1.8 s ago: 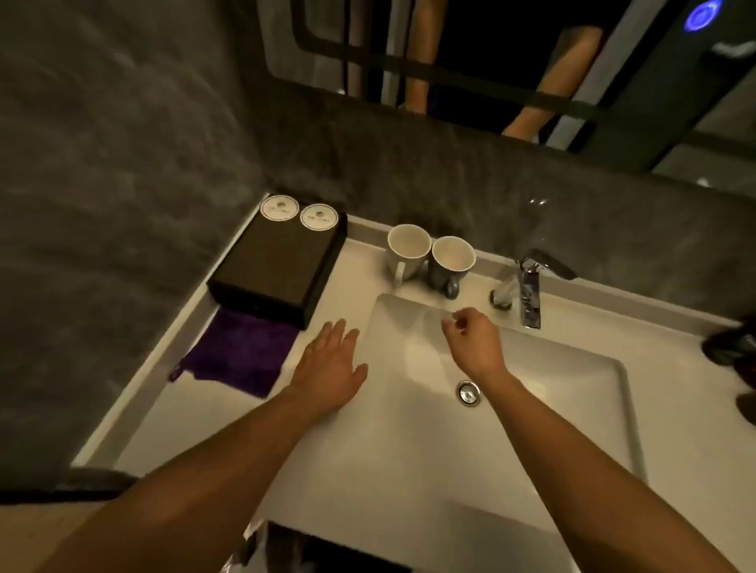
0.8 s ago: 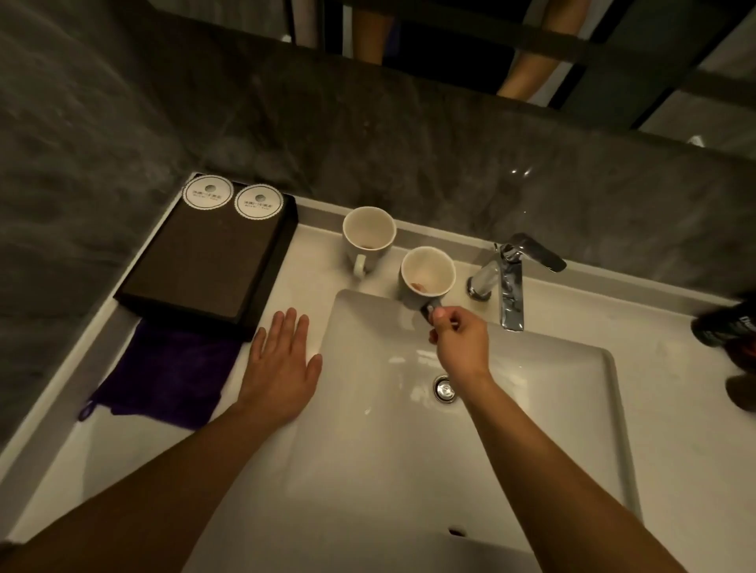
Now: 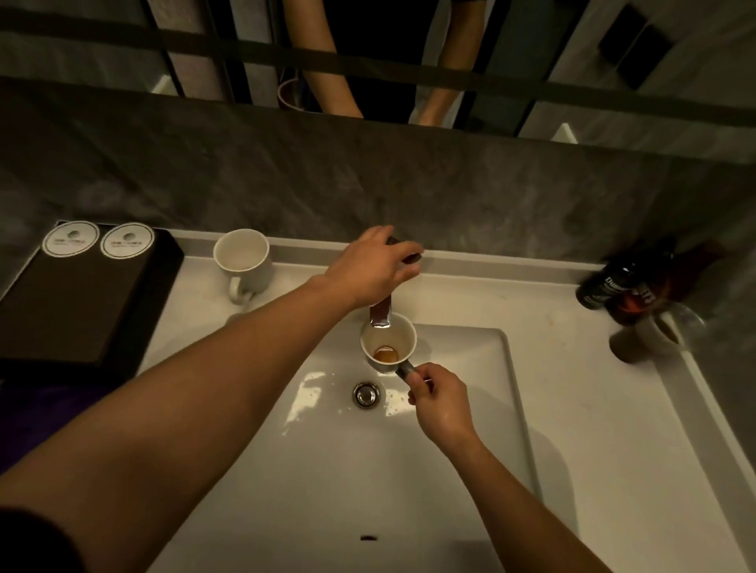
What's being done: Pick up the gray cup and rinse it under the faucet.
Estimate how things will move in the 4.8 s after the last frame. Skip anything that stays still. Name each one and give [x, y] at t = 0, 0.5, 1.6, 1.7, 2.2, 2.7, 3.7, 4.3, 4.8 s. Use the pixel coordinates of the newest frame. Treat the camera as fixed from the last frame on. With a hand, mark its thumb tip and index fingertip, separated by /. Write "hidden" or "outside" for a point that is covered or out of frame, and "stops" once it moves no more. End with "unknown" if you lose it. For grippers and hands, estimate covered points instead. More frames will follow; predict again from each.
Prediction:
gray cup: [389, 343] [385, 348] [373, 353] [374, 359] [369, 366] [379, 370] [373, 367] [372, 363] [379, 365]
chrome faucet lever: [402, 250] [393, 232] [387, 239] stops
left hand: [418, 265]/[416, 245] [405, 242]/[404, 225] [386, 381]/[366, 333] [385, 389]/[363, 335] [374, 363]/[349, 354] [370, 348]/[363, 340] [370, 330]/[374, 342] [367, 332]/[372, 339] [372, 337]/[369, 329]
right hand: [413, 373]/[408, 383] [411, 376]/[407, 386] [414, 370]/[411, 383] [414, 371]/[414, 385] [407, 349]/[407, 342] [400, 354]/[389, 361] [391, 336]/[393, 344] [397, 335]/[383, 351] [403, 347]/[390, 365]

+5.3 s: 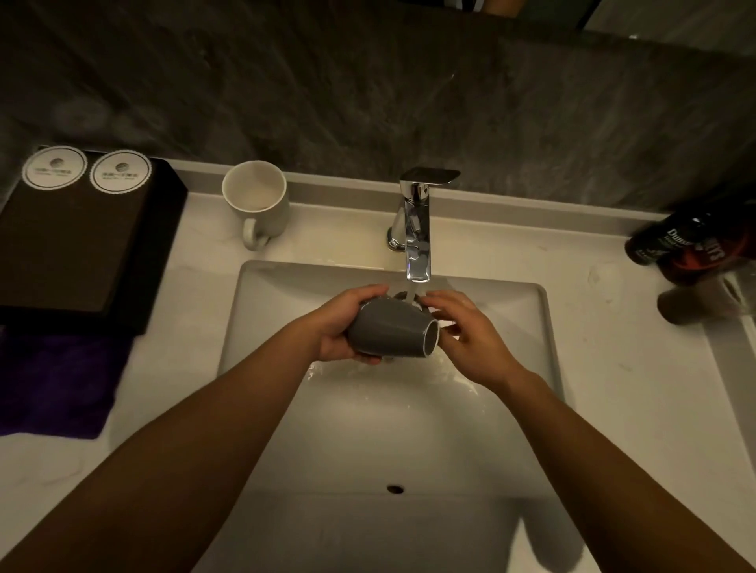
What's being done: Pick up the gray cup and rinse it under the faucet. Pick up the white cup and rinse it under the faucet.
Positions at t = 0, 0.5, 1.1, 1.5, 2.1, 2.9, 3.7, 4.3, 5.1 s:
gray cup: [393, 328] [367, 318] [339, 238] [336, 224] stops
white cup: [256, 200] [256, 200] [256, 200] [256, 200] [256, 196] [342, 315] [410, 313] [398, 311] [407, 318]
left hand: [389, 291]/[397, 313] [348, 298]/[359, 313] [229, 307]/[209, 271] [226, 306]/[208, 269] [225, 304]/[207, 268] [307, 327]/[289, 277] [422, 348]/[402, 284] [418, 342]/[389, 285] [397, 285]/[401, 294]
right hand: [432, 328]/[419, 300] [397, 334]/[402, 333] [347, 251]/[355, 259] [343, 235]/[352, 243] [234, 228]/[249, 240] [377, 339]/[367, 339] [447, 319]/[437, 329] [439, 312]/[433, 321] [437, 296]/[429, 304]

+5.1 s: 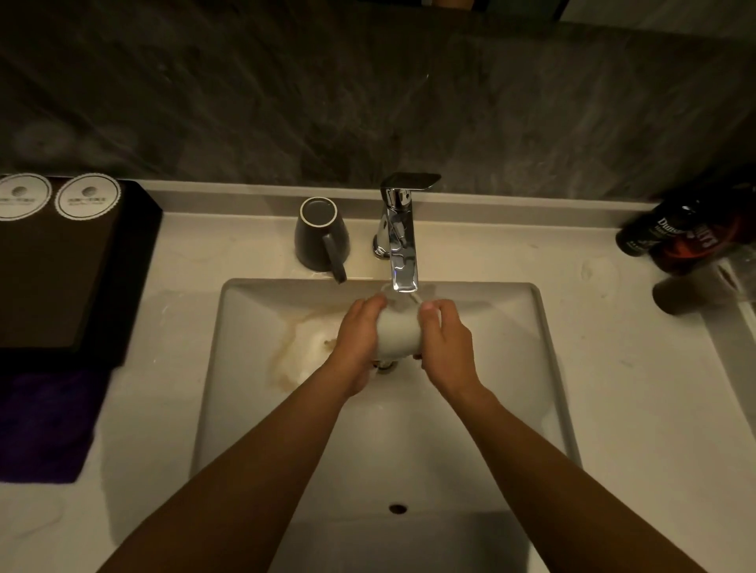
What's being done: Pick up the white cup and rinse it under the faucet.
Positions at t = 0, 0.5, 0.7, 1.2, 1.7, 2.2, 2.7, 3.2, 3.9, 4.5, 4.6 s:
white cup: [398, 328] [401, 320] [391, 322] [399, 323] [391, 325] [405, 319] [417, 325] [409, 334] [412, 340] [397, 338] [396, 341]
left hand: [385, 295]/[391, 303] [397, 304]/[379, 285] [374, 284]/[374, 277] [390, 306]/[389, 292] [380, 287]/[399, 303] [398, 300]/[382, 281] [399, 291]/[409, 300] [414, 340]/[392, 307] [410, 327]/[400, 318] [386, 313]/[397, 332] [386, 311]/[400, 334]
right hand: [428, 303]/[420, 312] [431, 290]/[417, 319] [415, 286]/[412, 300] [425, 298]/[412, 317] [424, 296]/[415, 309] [430, 304]/[415, 323] [427, 323]/[435, 314] [433, 326]/[411, 332] [434, 239]/[421, 178] [394, 341]/[407, 343] [391, 336]/[403, 348]

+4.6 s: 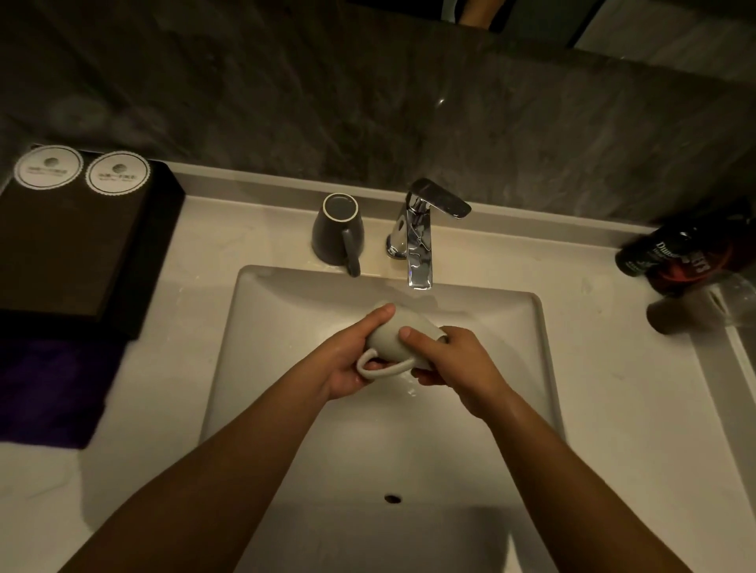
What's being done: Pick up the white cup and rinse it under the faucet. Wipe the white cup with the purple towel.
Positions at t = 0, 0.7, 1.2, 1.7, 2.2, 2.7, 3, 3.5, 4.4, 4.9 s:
white cup: [404, 337] [283, 278] [253, 231] [255, 227] [259, 225] [259, 225] [259, 225] [259, 225] [265, 242] [289, 274]
purple towel: [55, 392] [55, 392] [55, 392] [55, 392] [55, 392] [55, 392] [70, 368] [235, 361] [345, 262] [315, 255]
left hand: [397, 307]/[407, 331] [214, 328]/[191, 291] [213, 329]/[190, 292] [212, 329]/[190, 292] [79, 379]/[76, 366] [15, 453]/outside [9, 456]/outside [126, 365]/[130, 343] [242, 245]/[260, 266] [272, 266]/[301, 286]
right hand: [402, 330]/[410, 343] [278, 280]/[316, 257] [241, 209]/[271, 199] [230, 219]/[281, 192] [168, 351]/[180, 339] outside [11, 426]/[11, 380] [203, 346]/[195, 355] [331, 262]/[319, 243] [299, 232]/[320, 200]

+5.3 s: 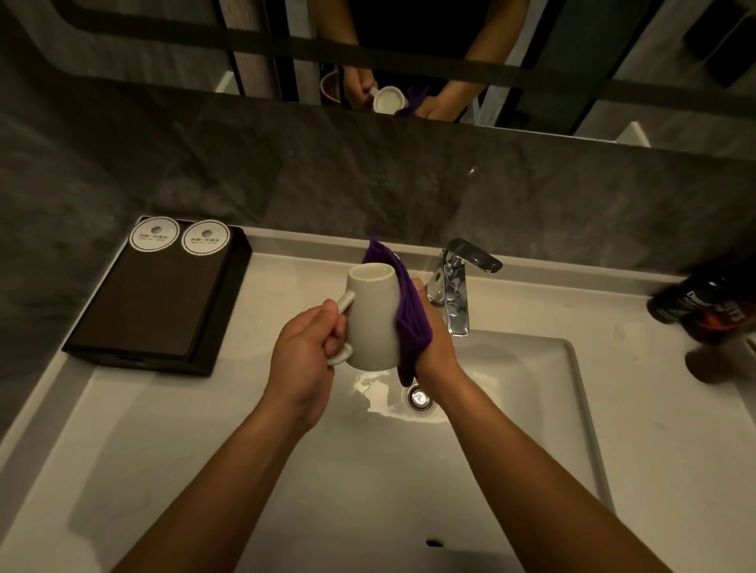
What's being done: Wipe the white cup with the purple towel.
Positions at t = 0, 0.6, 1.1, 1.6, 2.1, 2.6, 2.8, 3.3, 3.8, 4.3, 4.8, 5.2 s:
white cup: [373, 317] [374, 324] [376, 357] [390, 344] [367, 313] [356, 347] [354, 352] [360, 349] [377, 345] [359, 368] [376, 364] [358, 359]
purple towel: [409, 313] [390, 300] [374, 311] [401, 277] [419, 317] [382, 340] [389, 342] [396, 345] [412, 334] [393, 336] [418, 276] [396, 330]
left hand: [327, 304]/[340, 334] [345, 297]/[339, 339] [364, 299]/[356, 348] [350, 294]/[345, 351] [307, 312]/[336, 336] [343, 296]/[343, 301] [338, 313]/[321, 298] [317, 296]/[353, 312] [341, 329]/[335, 323] [316, 322]/[359, 328] [324, 323]/[363, 329] [306, 318]/[349, 324]
right hand: [405, 281]/[377, 298] [394, 264]/[376, 271] [367, 271]/[369, 299] [396, 248]/[363, 276] [429, 278]/[409, 269] [386, 311]/[371, 296] [398, 303]/[376, 304] [398, 318]/[392, 299] [431, 316]/[409, 303] [400, 305]/[388, 296] [420, 252]/[445, 243] [406, 334]/[418, 284]

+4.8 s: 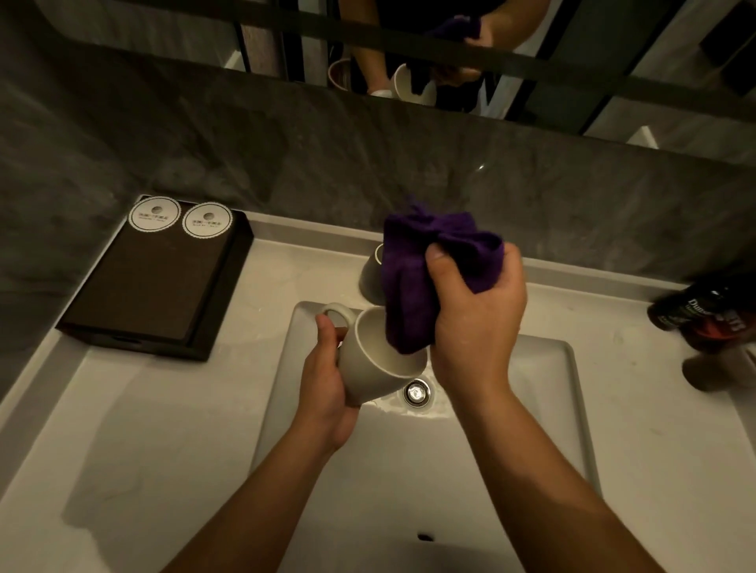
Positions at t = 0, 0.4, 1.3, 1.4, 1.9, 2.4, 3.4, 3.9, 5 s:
white cup: [378, 357] [360, 351] [364, 362] [369, 366] [375, 363] [379, 366] [383, 363] [389, 346] [384, 343]
purple towel: [428, 269] [400, 324] [400, 367] [399, 369] [417, 360] [431, 370] [425, 394] [437, 362] [435, 364]
left hand: [328, 313]/[366, 321] [310, 307]/[352, 316] [321, 313]/[359, 323] [322, 314]/[361, 328] [341, 335]/[358, 336] [332, 325]/[368, 321] [370, 313]/[370, 321] [349, 289]/[374, 310] [330, 277]/[364, 301]
right hand: [432, 244]/[459, 237] [413, 328]/[428, 278] [411, 371]/[376, 335] [411, 370]/[380, 335] [408, 346]/[410, 356] [399, 370]/[403, 351] [417, 361]/[393, 348] [405, 367]/[403, 334] [402, 375]/[399, 332]

